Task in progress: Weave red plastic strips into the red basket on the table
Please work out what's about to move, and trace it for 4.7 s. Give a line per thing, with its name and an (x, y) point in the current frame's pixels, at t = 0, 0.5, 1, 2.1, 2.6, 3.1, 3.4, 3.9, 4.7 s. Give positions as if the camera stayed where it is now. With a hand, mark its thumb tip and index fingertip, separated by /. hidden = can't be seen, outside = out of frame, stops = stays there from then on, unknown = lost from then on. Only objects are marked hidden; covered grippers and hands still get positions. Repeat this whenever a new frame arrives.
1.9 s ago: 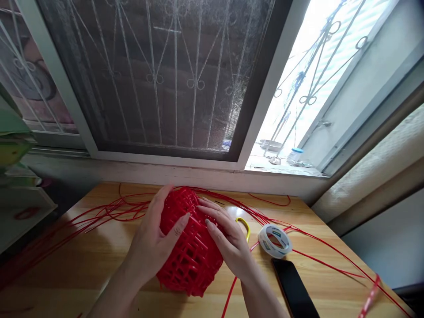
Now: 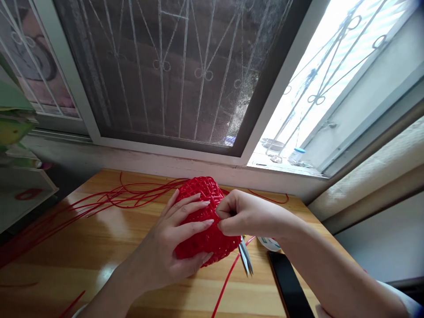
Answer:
red woven basket: (203, 221) (203, 221) (203, 221) (198, 221) (199, 221) (197, 218) (194, 219) stops
red plastic strip: (218, 216) (211, 221) (219, 217) (207, 222) (212, 218) (198, 225) (191, 227) (184, 226) (175, 226)
left hand: (203, 248)/(214, 225) (204, 251)/(215, 225) (195, 234)/(208, 219) (190, 228)/(194, 213) (189, 237)/(196, 219) (183, 236)/(200, 231) (173, 238)/(193, 235) unknown
right hand: (225, 230)/(240, 220) (211, 229)/(232, 227) (221, 222)/(227, 227) (213, 223)/(215, 234) (216, 219)/(223, 234) (216, 221)/(209, 202) (215, 217)/(206, 187) (212, 208)/(199, 189) (215, 207)/(215, 214)

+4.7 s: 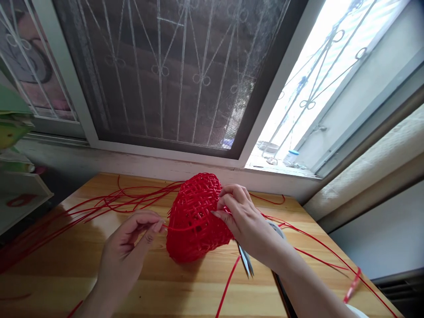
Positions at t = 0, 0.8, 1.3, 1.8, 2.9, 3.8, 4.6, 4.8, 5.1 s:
red plastic strip: (179, 229) (176, 228) (182, 231) (201, 231) (201, 226) (193, 236) (187, 244) (185, 251) (190, 251)
left hand: (158, 226)/(159, 225) (155, 223)/(157, 222) (167, 239)/(170, 232) (198, 237)/(191, 220) (197, 236)/(196, 234) (184, 243)/(187, 242) (174, 253)/(167, 274) (181, 258)/(169, 280) (183, 256)/(182, 265)
right hand: (218, 209)/(218, 215) (218, 210)/(214, 209) (187, 227)/(199, 234) (210, 234)/(218, 238) (205, 218)/(214, 221) (200, 231)/(209, 236) (206, 214)/(196, 210) (201, 221)/(193, 210) (203, 223)/(195, 214)

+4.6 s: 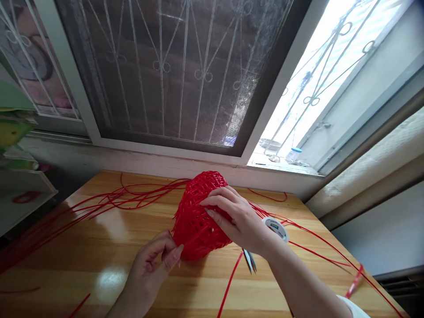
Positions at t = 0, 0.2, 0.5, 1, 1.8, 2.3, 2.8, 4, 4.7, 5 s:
red plastic strip: (192, 240) (191, 247) (195, 246) (201, 245) (212, 241) (206, 230) (208, 219) (202, 232) (199, 240) (200, 247)
left hand: (180, 248)/(173, 269) (186, 253)/(175, 275) (188, 252)/(188, 261) (200, 248)/(203, 252) (204, 246)/(196, 241) (202, 243)/(197, 238) (204, 227)/(175, 204) (202, 238)/(187, 220) (200, 248)/(198, 243) (201, 246)/(201, 251)
right hand: (211, 210)/(201, 206) (206, 217)/(198, 206) (208, 219)/(200, 211) (203, 245)/(214, 240) (219, 233)/(227, 228) (214, 224)/(218, 224) (215, 214)/(223, 218) (211, 227)/(217, 238) (206, 222)/(196, 199) (214, 218)/(203, 193)

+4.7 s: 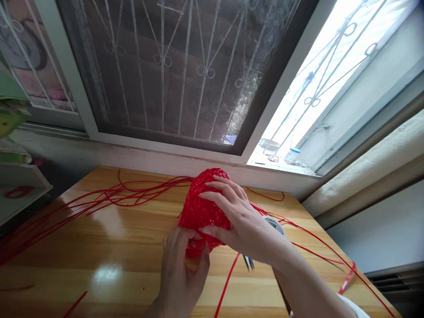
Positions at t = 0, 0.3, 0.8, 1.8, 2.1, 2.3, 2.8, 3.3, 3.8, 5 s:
red woven basket: (208, 211) (209, 211) (211, 210) (208, 210) (207, 210) (206, 210) (206, 209) (211, 208) (157, 230) (159, 235)
red plastic strip: (200, 238) (200, 245) (210, 250) hidden hidden hidden hidden hidden hidden hidden
left hand: (201, 247)/(199, 241) (202, 244)/(202, 249) (213, 249)/(210, 260) (208, 247)/(192, 227) (202, 246)/(191, 226) (198, 244)/(192, 228) (195, 242)/(185, 226) (182, 209)/(183, 190) (185, 209)/(185, 191) (191, 216)/(190, 199)
right hand: (208, 221)/(199, 197) (216, 217)/(205, 191) (216, 218)/(205, 193) (219, 224)/(215, 208) (216, 230)/(207, 219) (214, 231)/(208, 222) (221, 229)/(219, 217) (249, 199)/(231, 187) (204, 221)/(200, 221) (200, 228)/(200, 232)

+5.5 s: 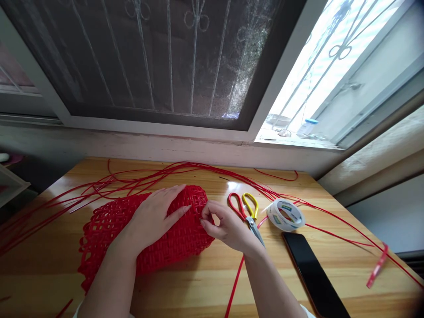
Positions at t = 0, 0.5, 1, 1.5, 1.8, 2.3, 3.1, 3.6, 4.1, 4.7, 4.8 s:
left hand: (188, 206)/(186, 186) (187, 206)/(185, 187) (187, 208)/(186, 186) (182, 202)/(188, 187) (182, 203)/(189, 188) (182, 204)/(189, 189) (183, 205)/(190, 190) (185, 207)/(191, 191) (184, 206)/(190, 190) (176, 204)/(176, 184) (181, 221)/(174, 189)
right hand: (205, 224)/(207, 225) (203, 225)/(206, 226) (194, 224)/(198, 188) (194, 211)/(199, 190) (195, 209)/(201, 211) (196, 214)/(197, 216) (193, 208)/(197, 212) (195, 203)/(199, 198) (196, 203)/(194, 188) (201, 200)/(200, 191) (200, 207)/(200, 192)

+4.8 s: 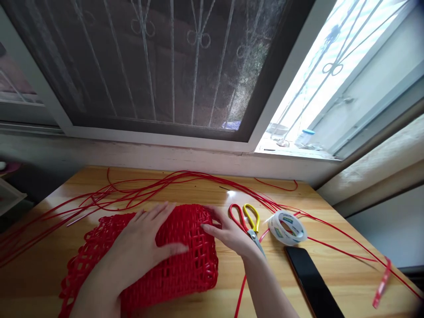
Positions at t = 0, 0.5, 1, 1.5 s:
red woven basket: (142, 258) (150, 259) stops
left hand: (183, 240)/(175, 204) (195, 264)/(186, 214) (195, 259)/(187, 213) (195, 265)/(190, 214)
right hand: (202, 223)/(201, 206) (191, 238)/(189, 216) (196, 222)/(190, 217) (201, 215)/(191, 217)

